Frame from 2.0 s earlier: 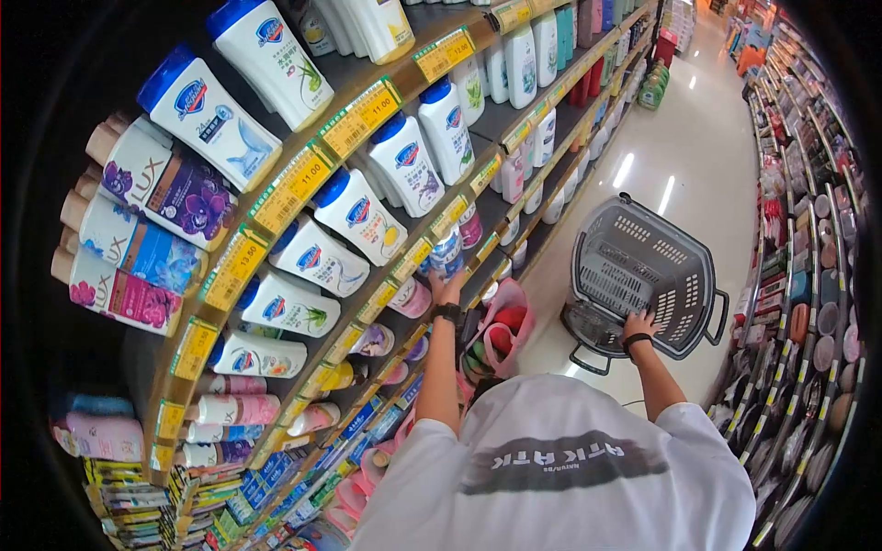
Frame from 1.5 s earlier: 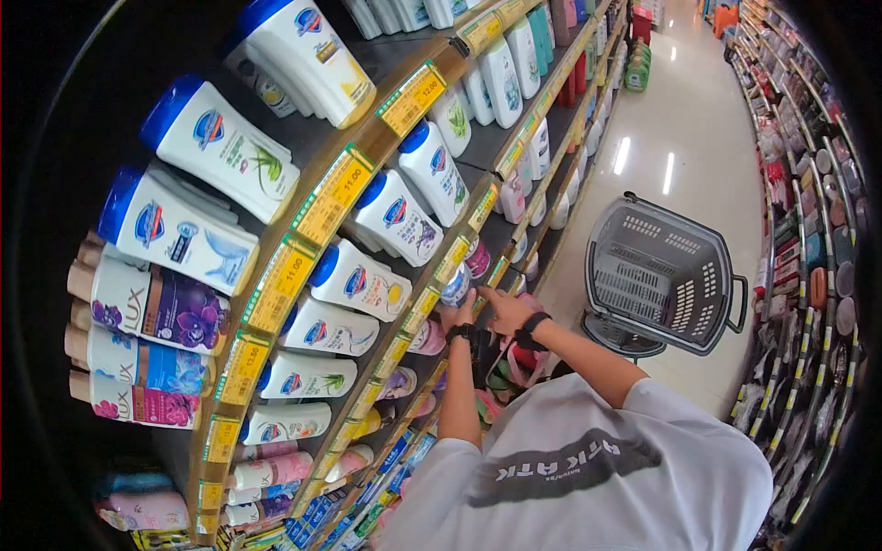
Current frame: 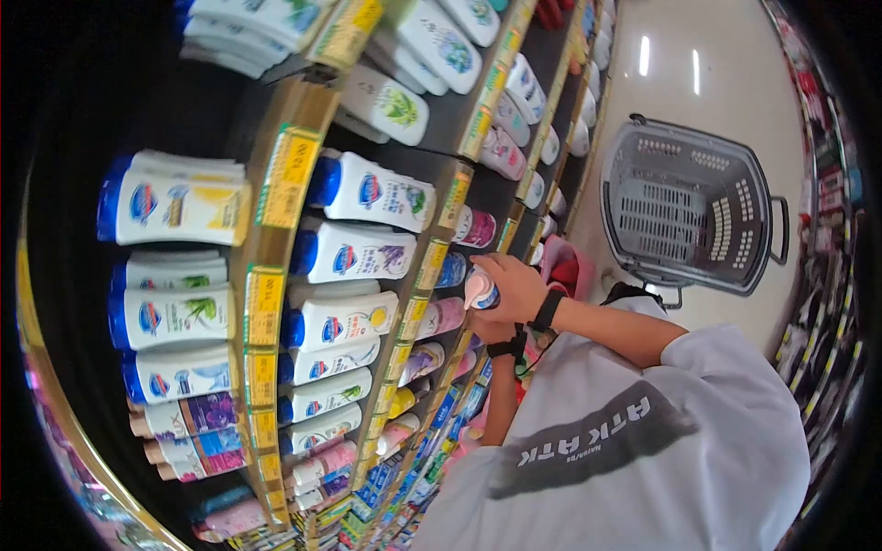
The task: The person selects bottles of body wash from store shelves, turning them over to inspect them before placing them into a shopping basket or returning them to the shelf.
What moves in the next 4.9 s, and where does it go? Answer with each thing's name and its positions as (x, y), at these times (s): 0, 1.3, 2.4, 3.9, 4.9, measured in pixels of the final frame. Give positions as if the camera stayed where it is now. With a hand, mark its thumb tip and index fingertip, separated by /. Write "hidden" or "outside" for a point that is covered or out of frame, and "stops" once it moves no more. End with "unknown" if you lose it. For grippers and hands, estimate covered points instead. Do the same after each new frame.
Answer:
blue-flower LUX body wash bottle: (481, 289) (514, 268) (458, 277) (478, 282) (510, 264)
left hand: (506, 298)/(487, 289) (472, 283)/(456, 272) (492, 308)/(463, 297) (501, 313)/(477, 300) (490, 314)/(469, 300)
right hand: (479, 310)/(478, 260) (513, 289)/(516, 247) (443, 305)/(445, 261) (463, 313)/(467, 272) (496, 285)/(508, 253)

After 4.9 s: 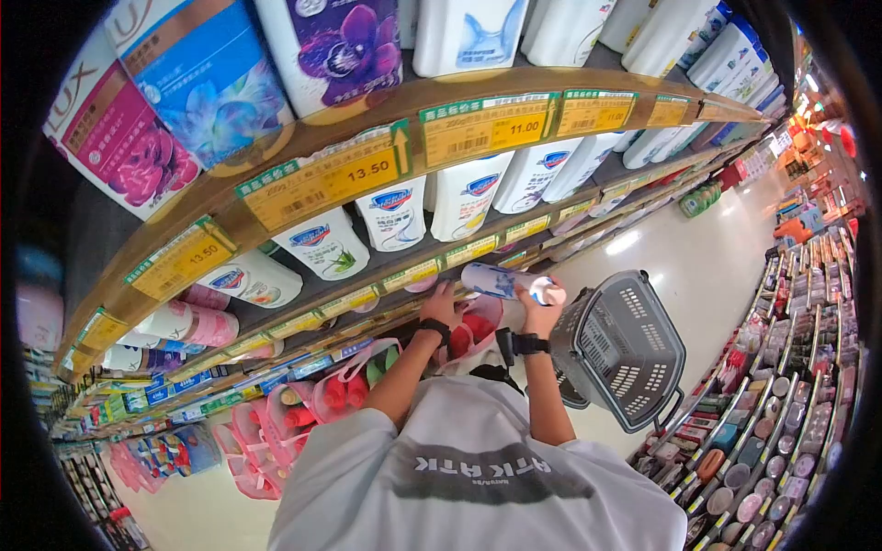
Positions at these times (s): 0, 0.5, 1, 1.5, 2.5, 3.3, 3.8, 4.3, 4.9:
blue-flower LUX body wash bottle: (507, 284) (534, 342) (503, 283) (487, 289) hidden (470, 265) stops
left hand: (460, 306)/(451, 280) (469, 303)/(464, 270) (462, 305)/(455, 279) (462, 317)/(460, 302) (478, 311)/(472, 290) (464, 384)/(465, 382) (456, 389)/(464, 383) (439, 400)/(444, 401) (497, 441)/(499, 432)
right hand: (518, 289)/(549, 276) (565, 349)/(573, 346) (515, 300)/(545, 284) (489, 313)/(523, 297) (453, 260)/(479, 228) (489, 383)/(496, 368) (483, 397)/(477, 392) (517, 429)/(508, 424) (573, 444)/(557, 433)

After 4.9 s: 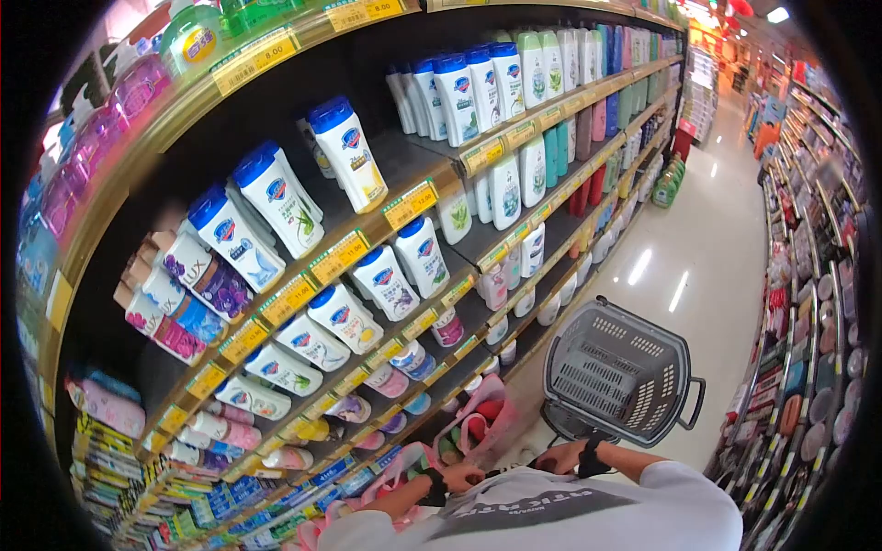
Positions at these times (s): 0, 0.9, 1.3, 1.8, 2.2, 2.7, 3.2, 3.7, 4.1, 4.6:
white Safeguard bottle with orange-green label: (252, 397) (252, 397) (252, 397) (252, 397) (252, 397) (252, 397) (252, 397) (246, 399) (250, 413) (272, 435)
left hand: (478, 493)/(481, 486) (479, 527)/(487, 517) (448, 550)/(451, 543) outside/(435, 550) (423, 541)/(427, 536) (428, 481)/(423, 475) (269, 419)/(240, 414) (263, 404)/(246, 399) (270, 418)/(249, 406) (270, 431)/(259, 419)
right hand: (553, 479)/(539, 474) (533, 496)/(513, 494) (489, 522)/(476, 518) outside/(449, 546) (452, 523)/(445, 519) (471, 482)/(470, 480) (379, 386)/(371, 372) (274, 422)/(258, 384) (268, 436)/(257, 395) (275, 457)/(267, 417)

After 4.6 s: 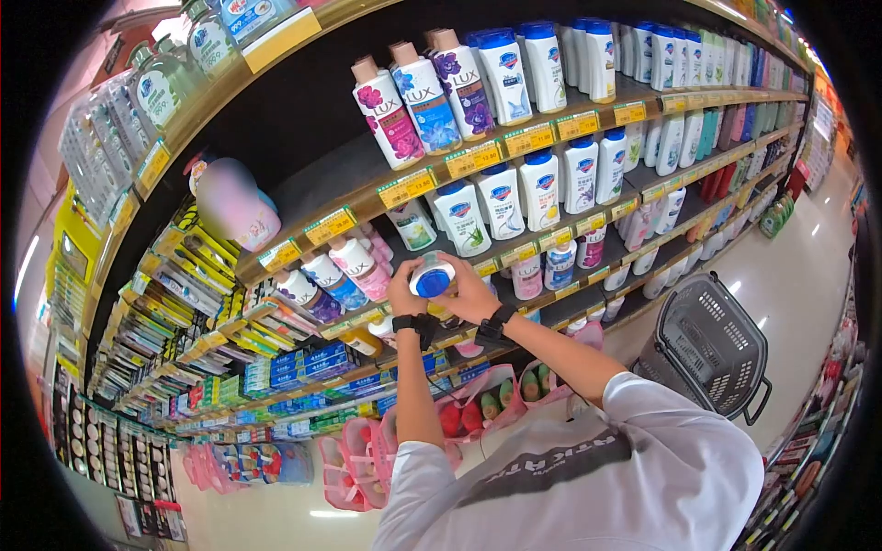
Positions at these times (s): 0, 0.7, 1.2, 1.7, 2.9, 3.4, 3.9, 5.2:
white Safeguard bottle with orange-green label: (433, 277) (418, 248) (413, 239) stops
white Safeguard bottle with dark green leaf label: (612, 167) (612, 167) (612, 167) (612, 167) (612, 167) (612, 167) (612, 167) (658, 237)
left hand: (425, 277)/(420, 261) (431, 263)/(417, 250) (423, 254)/(410, 248) (495, 435)/(492, 432) (525, 448)/(521, 445) (605, 431)/(599, 426) (613, 340)/(607, 325) (661, 260)/(656, 226)
right hand: (433, 297)/(441, 253) (433, 282)/(438, 240) (492, 376)/(487, 367) (624, 430)/(621, 436) (621, 438)/(620, 437) (660, 428)/(656, 426) (642, 384)/(636, 380) (656, 251)/(668, 239)

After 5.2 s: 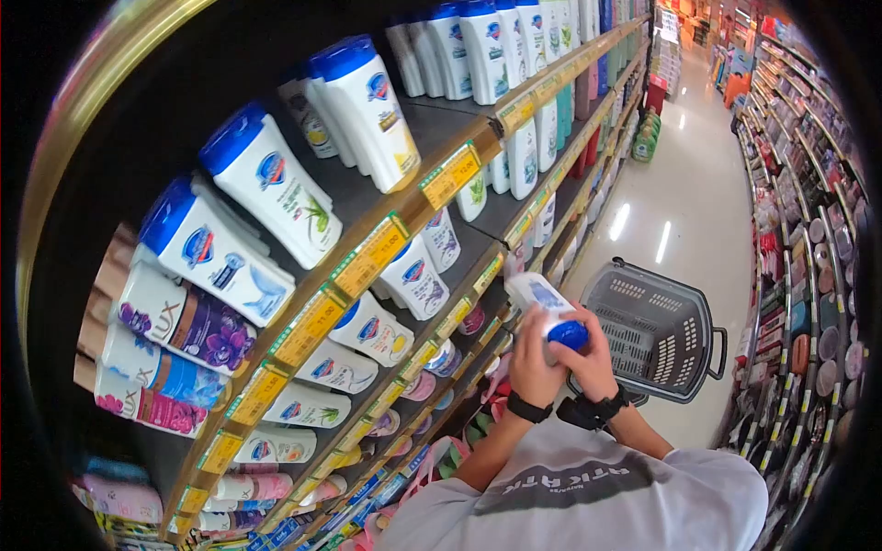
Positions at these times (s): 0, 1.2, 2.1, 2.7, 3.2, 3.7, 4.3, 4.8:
white Safeguard bottle with dark green leaf label: (547, 309) (626, 369) (633, 339) stops
white Safeguard bottle with lavender label: (413, 280) (413, 280) (413, 280) (408, 270) (470, 310) (624, 351) (640, 372) (628, 377)
left hand: (562, 346)/(542, 311) (631, 388)/(633, 369) (542, 376)/(536, 366) (447, 291)/(385, 276) (496, 330)/(474, 303) (624, 358)/(626, 334) (641, 383)/(645, 366) (633, 381)/(635, 366)
right hand: (552, 349)/(564, 318) (634, 390)/(634, 375) (597, 396)/(593, 393) (450, 287)/(437, 250) (505, 334)/(492, 294) (640, 368)/(643, 336) (644, 381)/(652, 369) (630, 383)/(636, 370)

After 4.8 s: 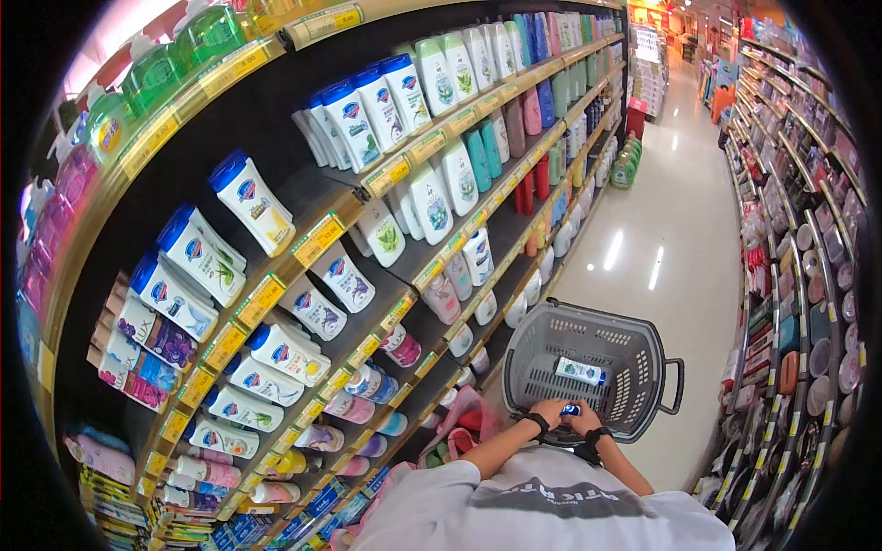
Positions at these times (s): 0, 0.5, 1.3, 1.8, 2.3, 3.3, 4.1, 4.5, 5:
white Safeguard bottle with lavender label: (569, 412) (558, 423) (571, 404) (578, 393) stops
white Safeguard bottle with lavender label: (343, 278) (343, 278) (345, 276) (364, 283) (492, 383) (581, 424) (528, 388) (528, 388) hidden
left hand: (564, 416)/(568, 402) (551, 427)/(549, 418) (355, 297)/(324, 279) (362, 304)/(337, 288) (490, 399)/(477, 370) (578, 444)/(584, 428) (549, 432)/(545, 424) (420, 356)/(403, 338) (345, 323)/(300, 318)
right hand: (561, 419)/(572, 405) (550, 423)/(551, 421) (351, 286)/(354, 258) (356, 303)/(359, 271) (482, 406)/(500, 368) (579, 452)/(583, 428) (568, 449)/(568, 445) (499, 401)/(490, 396) (359, 333)/(350, 308)

